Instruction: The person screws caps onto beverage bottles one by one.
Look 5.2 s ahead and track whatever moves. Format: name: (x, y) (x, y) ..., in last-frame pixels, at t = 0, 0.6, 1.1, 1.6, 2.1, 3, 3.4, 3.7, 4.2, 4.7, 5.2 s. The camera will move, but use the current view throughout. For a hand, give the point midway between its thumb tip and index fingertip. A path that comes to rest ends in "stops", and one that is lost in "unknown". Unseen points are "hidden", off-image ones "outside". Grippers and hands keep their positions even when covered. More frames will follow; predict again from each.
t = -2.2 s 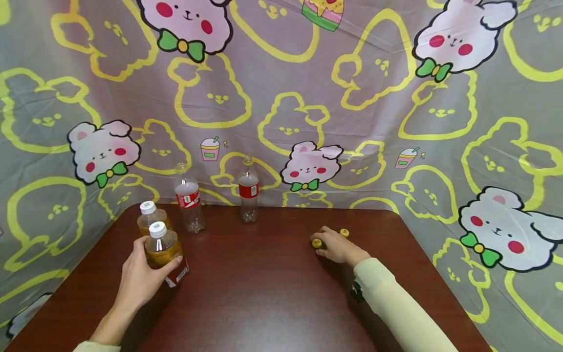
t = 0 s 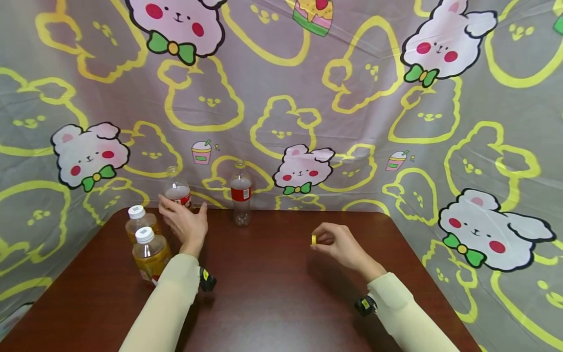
clear bottle with red label: (179, 200) (180, 201) (195, 202) (213, 205) (227, 212) (252, 237) (257, 250) stops
yellow bottle cap: (314, 240) (311, 244) (310, 242) (311, 239) (309, 235) (304, 233) (301, 241) (300, 244) (300, 247) stops
left hand: (180, 198) (178, 199) (194, 201) (213, 204) (228, 211) (250, 239) (255, 250) stops
right hand: (312, 243) (308, 247) (308, 246) (308, 242) (306, 238) (301, 236) (299, 245) (297, 248) (298, 252) (296, 253) (301, 252)

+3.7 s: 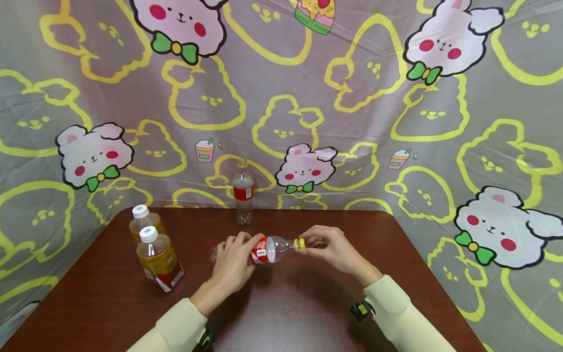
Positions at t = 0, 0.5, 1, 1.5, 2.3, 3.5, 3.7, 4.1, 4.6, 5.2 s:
right hand: (299, 247) (300, 251) (298, 252) (303, 251) (303, 254) (299, 251) (298, 252) (300, 260) (298, 256) (299, 255)

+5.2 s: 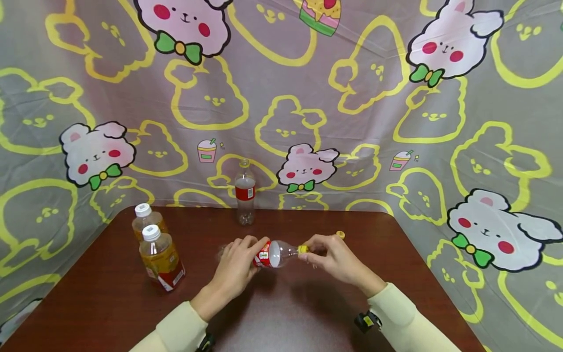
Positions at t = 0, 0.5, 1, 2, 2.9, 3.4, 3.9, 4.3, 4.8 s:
clear bottle with red label: (265, 253) (262, 244) (244, 221) (215, 200) (205, 203) stops
yellow bottle cap: (304, 251) (299, 237) (264, 199) (215, 169) (198, 172) stops
left hand: (263, 254) (260, 246) (244, 224) (215, 200) (204, 200) (198, 184) (228, 186) (240, 193) (244, 189)
right hand: (299, 257) (303, 244) (322, 231) (336, 233) (334, 241) (337, 245) (337, 245) (339, 240) (329, 234)

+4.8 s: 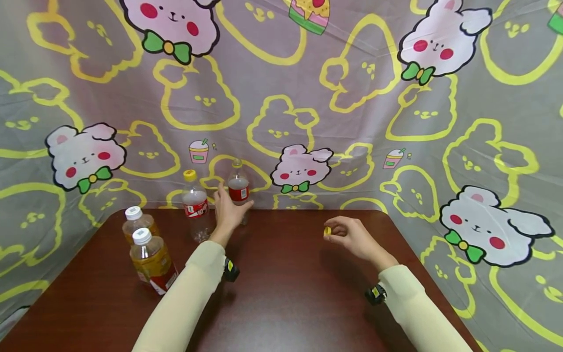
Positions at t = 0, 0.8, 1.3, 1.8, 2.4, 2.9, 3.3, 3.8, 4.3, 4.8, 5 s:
clear bottle with red label: (238, 194) (245, 196) (255, 214) (262, 229) (265, 243) (266, 247) stops
yellow bottle cap: (327, 232) (320, 233) (319, 234) (317, 232) (312, 238) (309, 244) stops
left hand: (237, 190) (247, 195) (258, 214) (264, 230) (267, 245) (266, 250) stops
right hand: (324, 234) (318, 237) (316, 238) (314, 236) (308, 241) (306, 248) (303, 249) (304, 248) (303, 243) (303, 249) (305, 251)

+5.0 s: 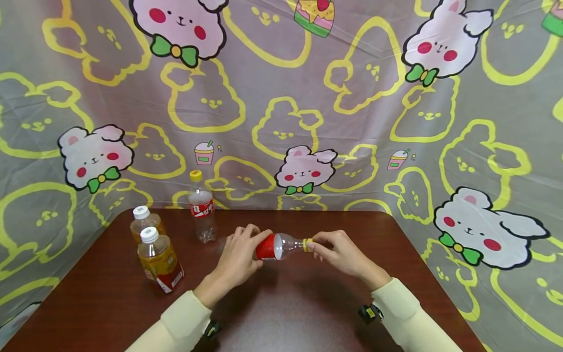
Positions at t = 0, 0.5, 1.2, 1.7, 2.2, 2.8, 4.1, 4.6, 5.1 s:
clear bottle with red label: (266, 246) (264, 247) (267, 248) (263, 247) (265, 248) (265, 247) (264, 243) (238, 224) (227, 217)
yellow bottle cap: (309, 244) (307, 244) (309, 247) (305, 245) (307, 249) (306, 248) (302, 237) (251, 197) (223, 184)
left hand: (268, 248) (266, 247) (268, 248) (264, 247) (267, 249) (266, 248) (265, 244) (242, 222) (226, 214)

